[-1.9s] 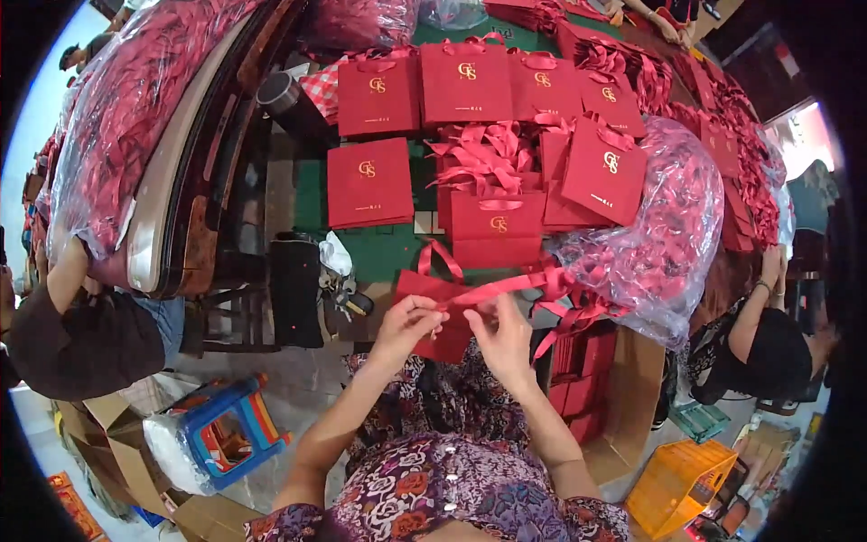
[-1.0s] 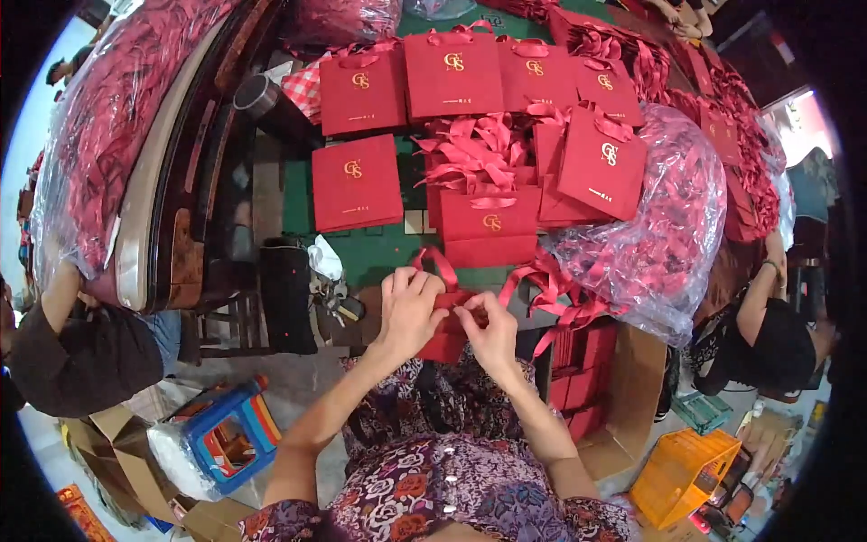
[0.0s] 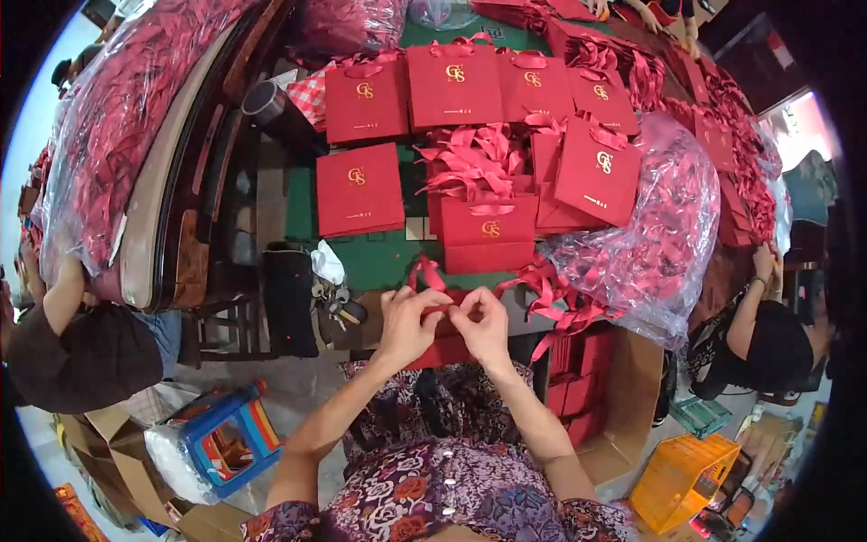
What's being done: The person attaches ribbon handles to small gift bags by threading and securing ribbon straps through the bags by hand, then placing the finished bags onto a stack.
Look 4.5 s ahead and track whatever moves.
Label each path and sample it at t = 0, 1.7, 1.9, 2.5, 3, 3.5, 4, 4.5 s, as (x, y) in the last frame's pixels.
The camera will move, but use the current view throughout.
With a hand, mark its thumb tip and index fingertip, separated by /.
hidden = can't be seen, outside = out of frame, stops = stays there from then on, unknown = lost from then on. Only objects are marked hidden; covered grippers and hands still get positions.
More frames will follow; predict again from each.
red paper gift bag: (440, 331) (429, 321) (421, 332) (430, 314) (429, 312) (428, 319) stops
red ribbon strap: (499, 289) (445, 318) (451, 329) (461, 306) (431, 319) (465, 290) (461, 287) (433, 292)
left hand: (439, 314)/(445, 301) (434, 312)/(423, 305) (430, 302)/(418, 296) (457, 336)/(454, 323) (421, 320)/(420, 310) (407, 298)/(401, 279) (405, 299)/(405, 292) (408, 301)/(408, 296)
right hand: (451, 308)/(463, 312) (470, 303)/(471, 286) (471, 348)/(471, 334) (460, 271)/(460, 270) (439, 326)/(438, 304) (428, 304)/(431, 297) (420, 305)/(426, 300) (421, 308)/(430, 305)

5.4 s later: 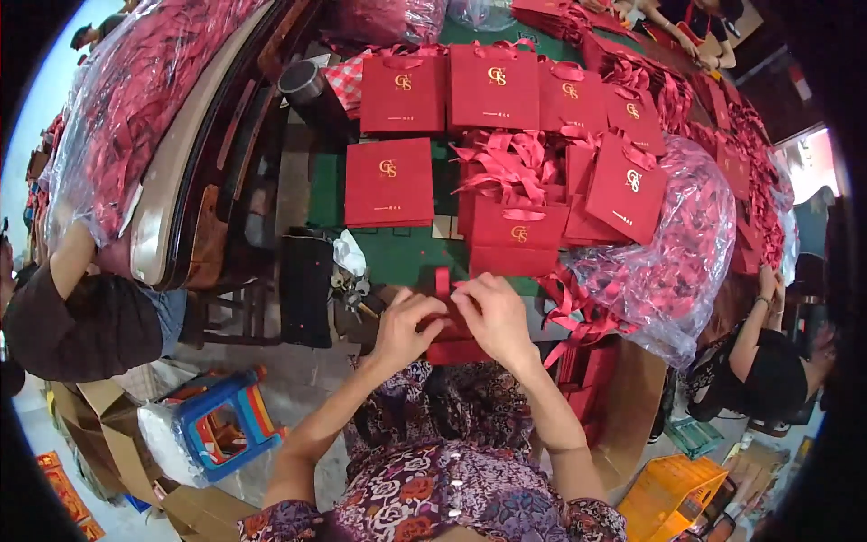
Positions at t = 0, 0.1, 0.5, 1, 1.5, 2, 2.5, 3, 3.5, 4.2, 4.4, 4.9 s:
red paper gift bag: (455, 331) (459, 336) (461, 338) (460, 339) (458, 339) (463, 341) (468, 347) (493, 230) (522, 251) stops
red ribbon strap: (455, 297) (458, 313) (470, 335) (468, 299) (460, 302) (469, 317) (495, 277) (482, 181) (527, 226) stops
red paper gift bag: (389, 180) (389, 180) (389, 180) (389, 180) (389, 180) (389, 180) (389, 180) (389, 180) (389, 180) (395, 179) (397, 181) (431, 333)
red ribbon strap: hidden hidden hidden hidden hidden hidden hidden hidden hidden (568, 307) (541, 340) (538, 344)
left hand: (443, 320)/(438, 307) (444, 325)/(445, 316) (448, 331)/(453, 326) (445, 303)/(432, 297) (448, 297)/(440, 292) (455, 305)/(451, 299) (445, 343)/(433, 305) (446, 254)/(425, 207) (496, 263)/(463, 232) (383, 226)/(391, 191) (379, 233)/(395, 205) (419, 375)/(435, 358)
right hand: (462, 296)/(465, 292) (458, 305)/(462, 303) (454, 312)/(453, 309) (484, 272)/(488, 272) (467, 288)/(476, 284) (467, 294)/(465, 288) (505, 254)/(504, 253) (579, 264)/(577, 258) (546, 289)/(556, 279) (544, 309)/(542, 306) (483, 333)/(481, 327) (489, 296)/(493, 291)

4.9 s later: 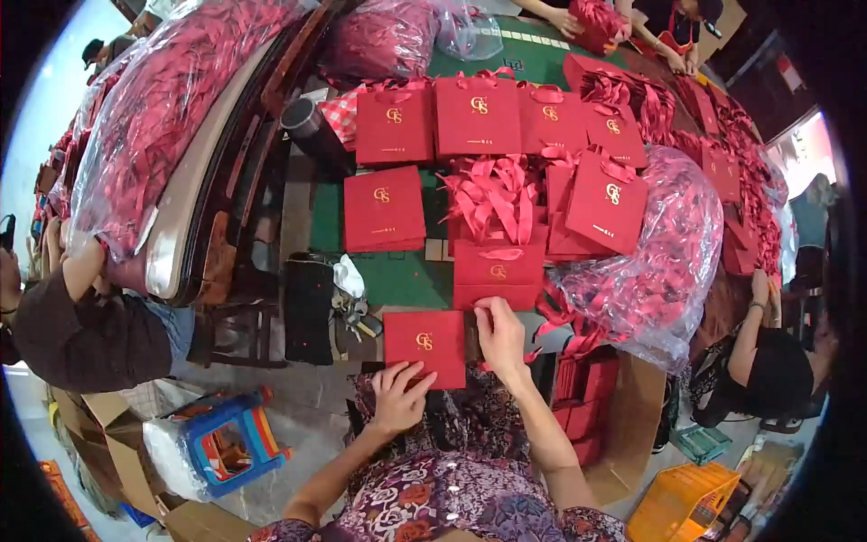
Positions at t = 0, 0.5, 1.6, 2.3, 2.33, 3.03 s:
red paper gift bag: (424, 348) (430, 348) (447, 349) (457, 347) (457, 348) (459, 358)
red ribbon strap: (528, 356) (494, 346) (519, 358) (519, 361) (520, 361) (466, 356)
left hand: (416, 391)/(431, 374) (430, 350)/(421, 312) (443, 343)/(449, 328) (446, 340)/(456, 330) (447, 341)/(456, 331) (455, 352)/(454, 348)
right hand: (480, 313)/(483, 308) (485, 273)/(489, 271) (460, 341)/(470, 340) (462, 340)/(468, 339) (462, 339)/(468, 338) (471, 343)/(469, 340)

